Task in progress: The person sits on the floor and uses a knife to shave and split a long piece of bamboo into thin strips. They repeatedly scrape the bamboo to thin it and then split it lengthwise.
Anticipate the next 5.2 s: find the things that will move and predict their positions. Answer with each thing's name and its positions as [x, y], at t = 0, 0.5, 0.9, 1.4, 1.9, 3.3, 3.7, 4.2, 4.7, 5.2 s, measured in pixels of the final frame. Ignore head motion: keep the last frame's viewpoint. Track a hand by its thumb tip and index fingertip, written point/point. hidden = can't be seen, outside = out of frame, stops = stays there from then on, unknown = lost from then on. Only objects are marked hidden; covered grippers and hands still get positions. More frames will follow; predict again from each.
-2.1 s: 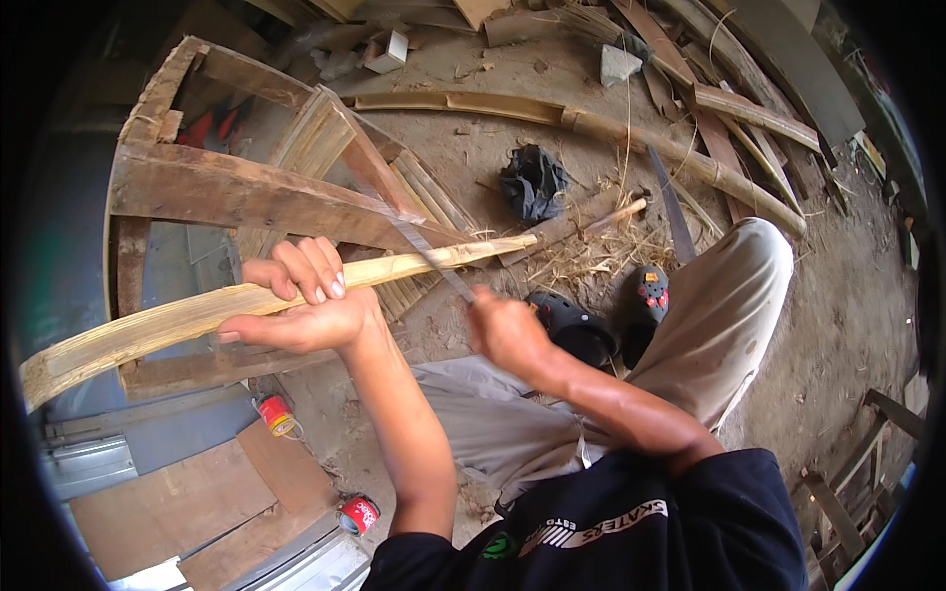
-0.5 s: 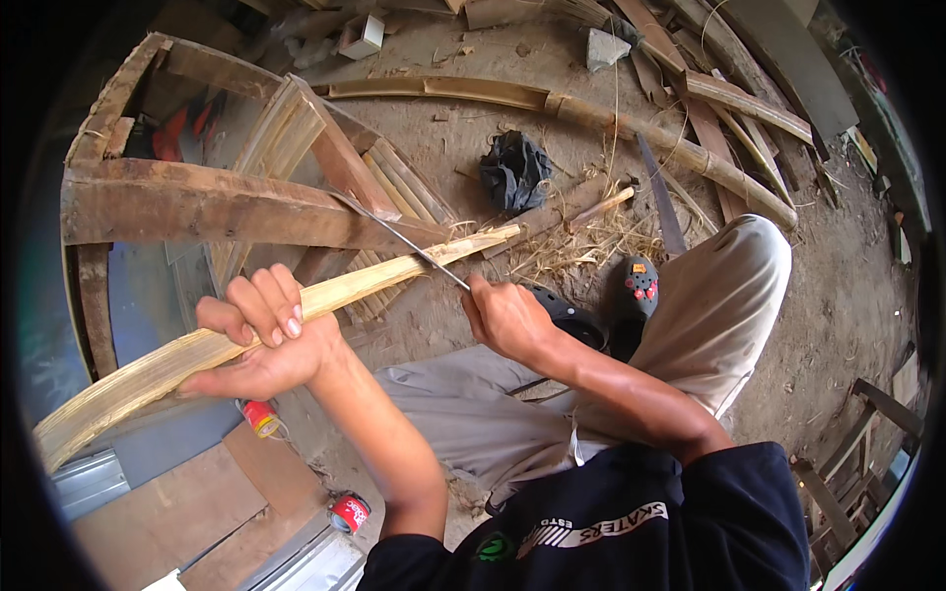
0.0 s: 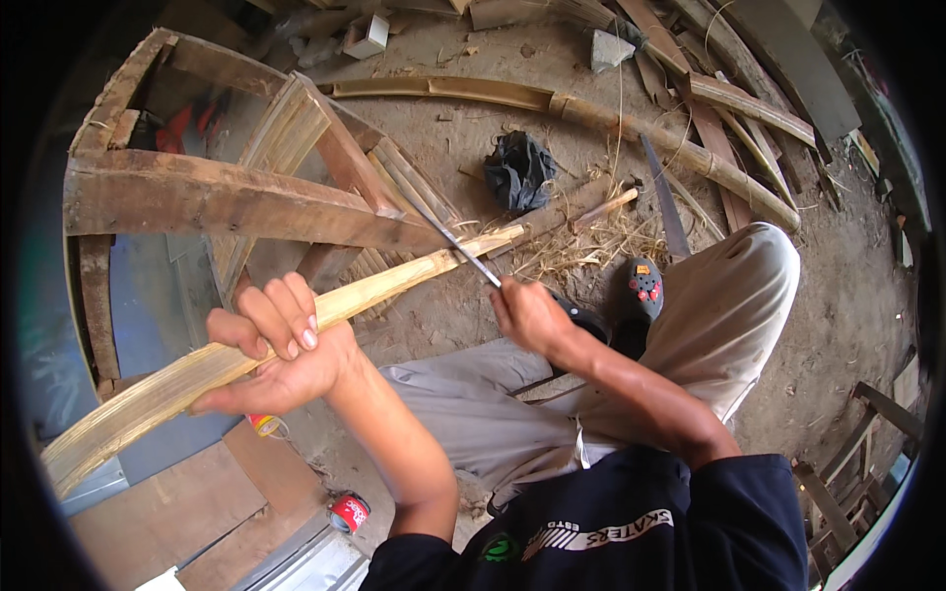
long pale bamboo strip: [325, 307] [319, 296] [320, 288] [317, 252] [251, 232] [257, 143] [290, 123] [301, 130] [370, 117] [379, 121]
long knife with wooden handle: [455, 244] [538, 246] [532, 247] [539, 241] [474, 218] [524, 266] [514, 205] [548, 267] stops
left hand: [192, 415]/[258, 353] [188, 400]/[250, 334] [180, 390]/[246, 323] [161, 321]/[246, 263] [173, 280]/[272, 227] [203, 169]/[310, 151] [222, 123]/[325, 125] [186, 125]/[302, 114] [224, 58]/[367, 50] [243, 51]/[368, 92]
right hand: [495, 293]/[508, 301] [541, 282]/[547, 284] [557, 274]/[559, 279] [557, 266]/[563, 274] [508, 300]/[506, 252] [535, 318]/[542, 319] [519, 278]/[517, 254] [554, 299]/[559, 302] stops

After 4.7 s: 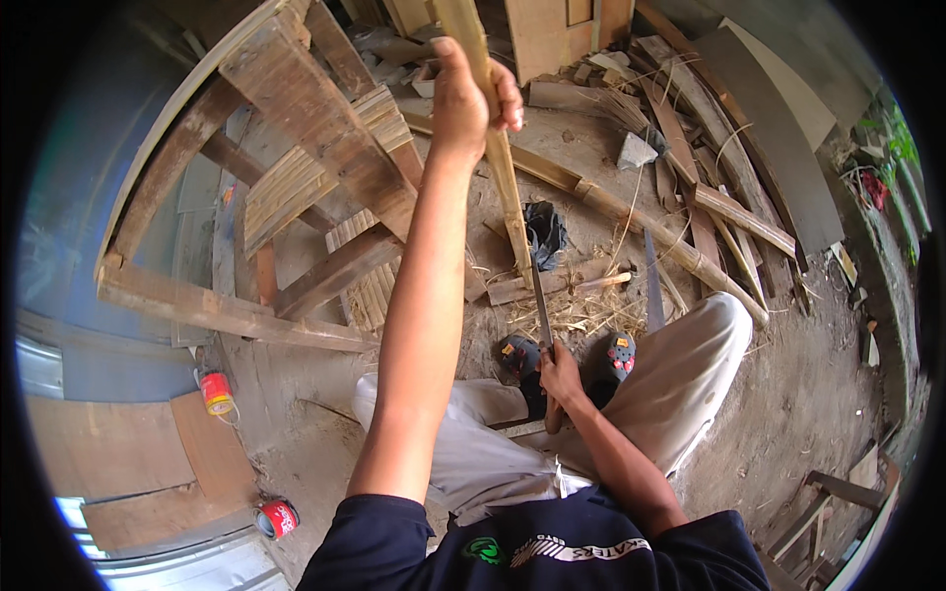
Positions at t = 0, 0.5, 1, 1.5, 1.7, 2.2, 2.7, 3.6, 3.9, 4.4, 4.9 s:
long pale bamboo strip: [495, 140] [499, 146] [486, 149] [384, 200] [379, 195] [375, 212] [404, 215] [433, 182] [423, 202] [420, 218] [416, 223]
long knife with wooden handle: [542, 315] [542, 318] [531, 264] [475, 233] [488, 250] [488, 261] [478, 253] [514, 270] [482, 248] [500, 270] [518, 285]
left hand: [430, 45]/[503, 95] [427, 47]/[501, 123] [416, 84]/[480, 142] [316, 214]/[403, 223] [307, 210]/[395, 219] [297, 219]/[385, 227] [297, 218]/[389, 220] [338, 169]/[423, 182] [336, 192]/[412, 199] [317, 211]/[395, 208] [286, 208]/[366, 206]
right hand: [543, 350]/[543, 355] [543, 351]/[544, 357] [529, 302]/[530, 310] [484, 305]/[487, 295] [496, 309]/[500, 308] [490, 308]/[495, 312] [495, 312]/[497, 311] [514, 299]/[514, 310] [500, 293]/[503, 301] [507, 309]/[509, 321] [514, 318]/[516, 321]

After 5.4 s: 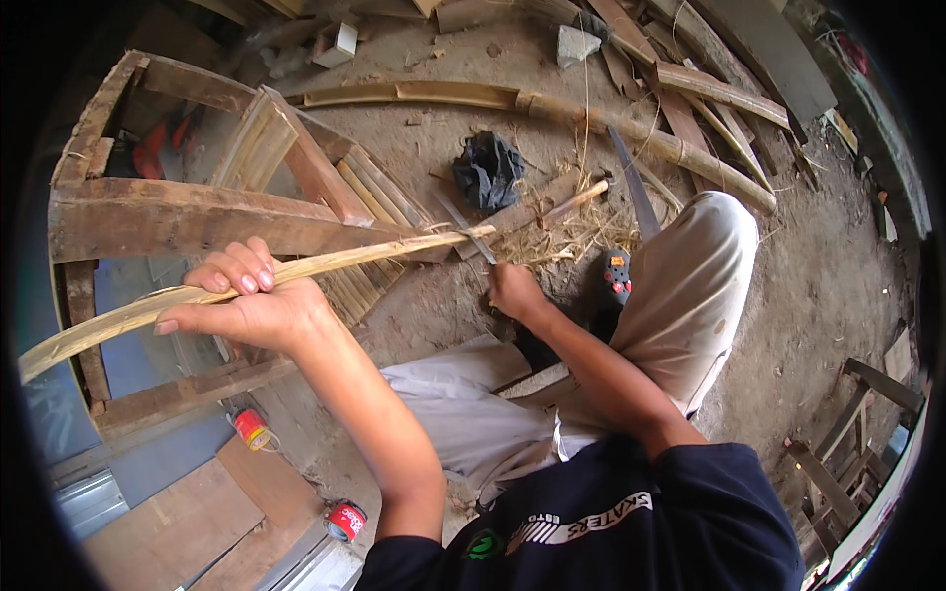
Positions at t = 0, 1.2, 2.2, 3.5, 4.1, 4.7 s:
long pale bamboo strip: [284, 272] [291, 213] [271, 252] [493, 70] [389, 64] [413, 77]
long knife with wooden handle: [477, 241] [508, 243] [505, 255] [513, 280] [537, 258] [476, 249]
left hand: [159, 342]/[223, 287] [182, 200]/[235, 195] [182, 275]/[238, 255] [468, 244]/[465, 246] [421, 206]/[453, 237] [430, 229]/[448, 264]
right hand: [493, 278]/[497, 278] [513, 258]/[507, 271] [508, 259]/[512, 284] [525, 276]/[535, 305] [555, 288]/[553, 295] [558, 272]/[565, 249]

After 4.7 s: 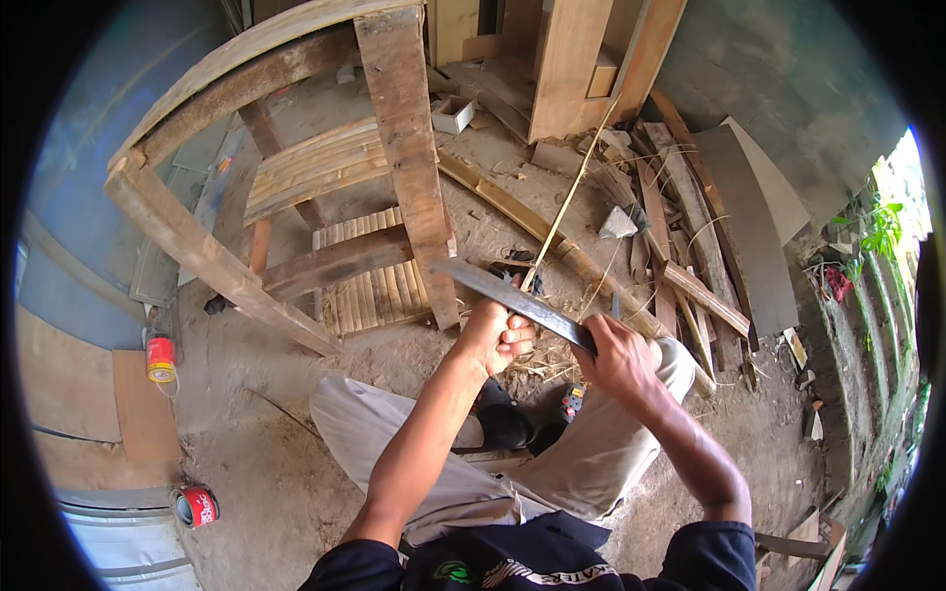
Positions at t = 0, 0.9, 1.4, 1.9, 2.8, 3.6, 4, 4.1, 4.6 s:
long pale bamboo strip: [572, 189] [589, 227] [565, 240] [576, 226] [584, 266] [590, 271] [573, 266] [563, 264] [537, 234]
long knife with wooden handle: [532, 309] [574, 241] [581, 246] [560, 269] [612, 230] [627, 233] [635, 231] [597, 265] [668, 249]
left hand: [515, 278]/[518, 304] [527, 323]/[528, 359] [517, 326]/[518, 360] [506, 337]/[506, 368] [459, 371]/[449, 406] [414, 391]/[401, 419] [393, 384]/[377, 412] [387, 383]/[375, 408] [377, 367]/[367, 396]
right hand: [577, 347]/[589, 332] [618, 249]/[616, 241] [594, 272]/[597, 265] [575, 280]/[584, 284] [645, 249]/[647, 250] [635, 257]/[640, 255] [639, 267]/[639, 263] [625, 277]/[628, 270] [666, 262]/[678, 264]

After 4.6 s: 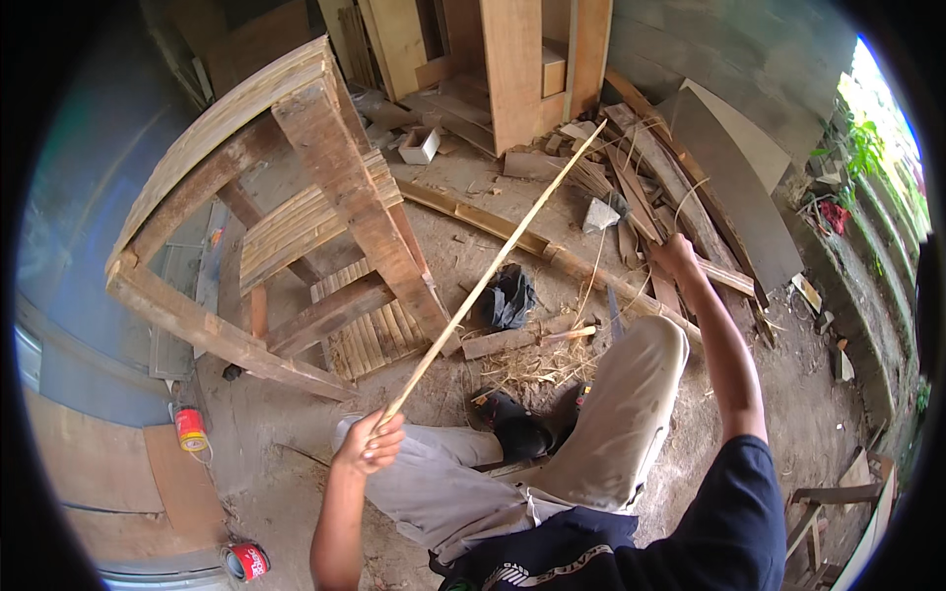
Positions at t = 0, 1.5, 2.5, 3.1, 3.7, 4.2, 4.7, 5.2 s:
long pale bamboo strip: [507, 248] [544, 242] [564, 272] [537, 235] [505, 243] [536, 248] [529, 255] [522, 254]
long knife with wooden handle: [647, 229] [519, 323] [581, 238] [516, 321] [497, 352] [536, 273] [541, 228] [559, 213]
left hand: [383, 404]/[377, 432] [531, 393]/[537, 391] [516, 444]/[523, 440] [525, 394]/[531, 392] [504, 392]/[507, 388] [511, 423]/[513, 419] [501, 427]/[501, 424] [492, 438]/[492, 433]
right hand: [648, 242]/[661, 241] [581, 298]/[577, 292] [601, 246]/[608, 247] [569, 308]/[569, 306] [552, 319]/[557, 317] [565, 280]/[571, 274] [578, 264]/[583, 257] [593, 247]/[599, 244]

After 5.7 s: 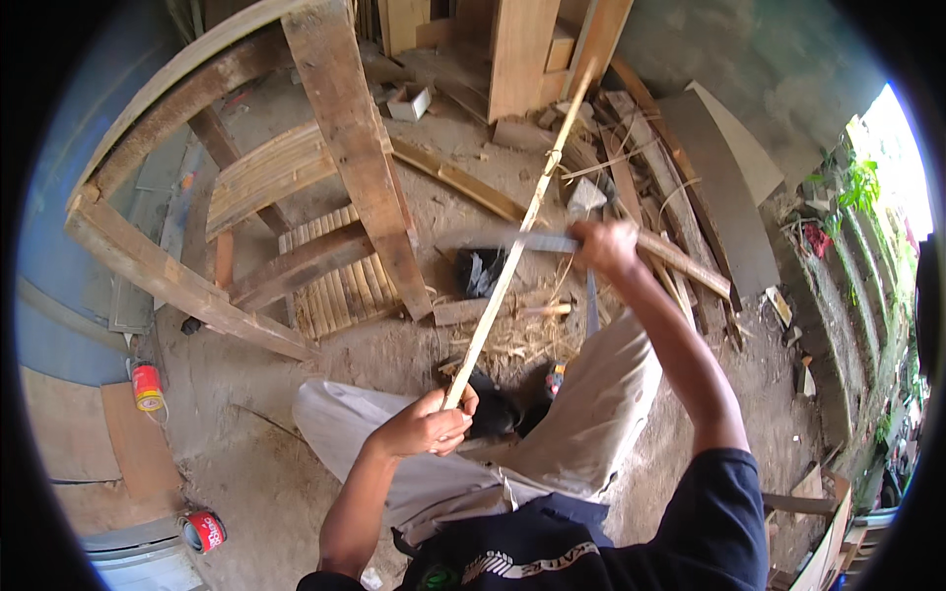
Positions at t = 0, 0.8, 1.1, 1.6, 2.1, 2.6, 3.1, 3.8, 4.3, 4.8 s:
long pale bamboo strip: [528, 225] [551, 238] [549, 254] [543, 249] [525, 212] [516, 205] [548, 205] [518, 220] [500, 201] [531, 218]
long knife with wooden handle: [529, 241] [558, 228] [573, 223] [610, 206] [468, 313] [461, 318] [523, 235] [552, 197] [479, 313] [492, 305]
left hand: [470, 418]/[469, 416] [432, 452]/[433, 446] [418, 466]/[421, 461] [400, 463]/[402, 457] [494, 379]/[498, 375] [503, 351]/[506, 347] [507, 388]/[510, 383] [493, 390]/[481, 388] [501, 360]/[495, 354] [499, 391]/[488, 386]
right hand: [587, 234]/[592, 227] [611, 221]/[617, 219] [622, 217]/[629, 222] [634, 224]/[637, 225] [543, 311]/[542, 305] [538, 300]/[540, 296] [564, 255]/[559, 245] [531, 229]/[520, 247] [532, 317]/[534, 310] [552, 281]/[550, 274]

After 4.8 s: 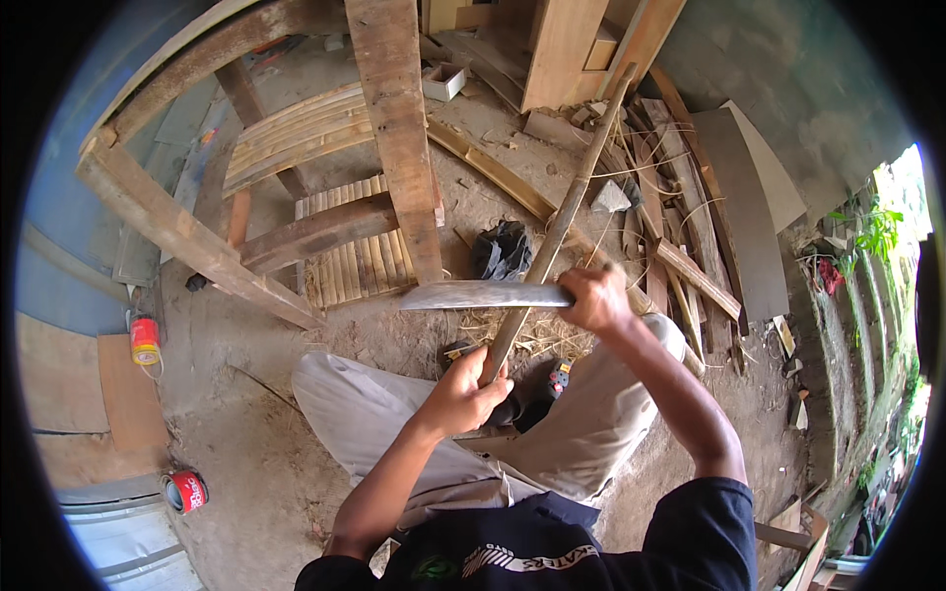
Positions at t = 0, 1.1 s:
long pale bamboo strip: [566, 214] [541, 224]
long knife with wooden handle: [510, 295] [594, 202]
left hand: [512, 385]/[501, 378] [474, 404]/[466, 396]
right hand: [573, 279]/[571, 272] [603, 235]/[611, 241]

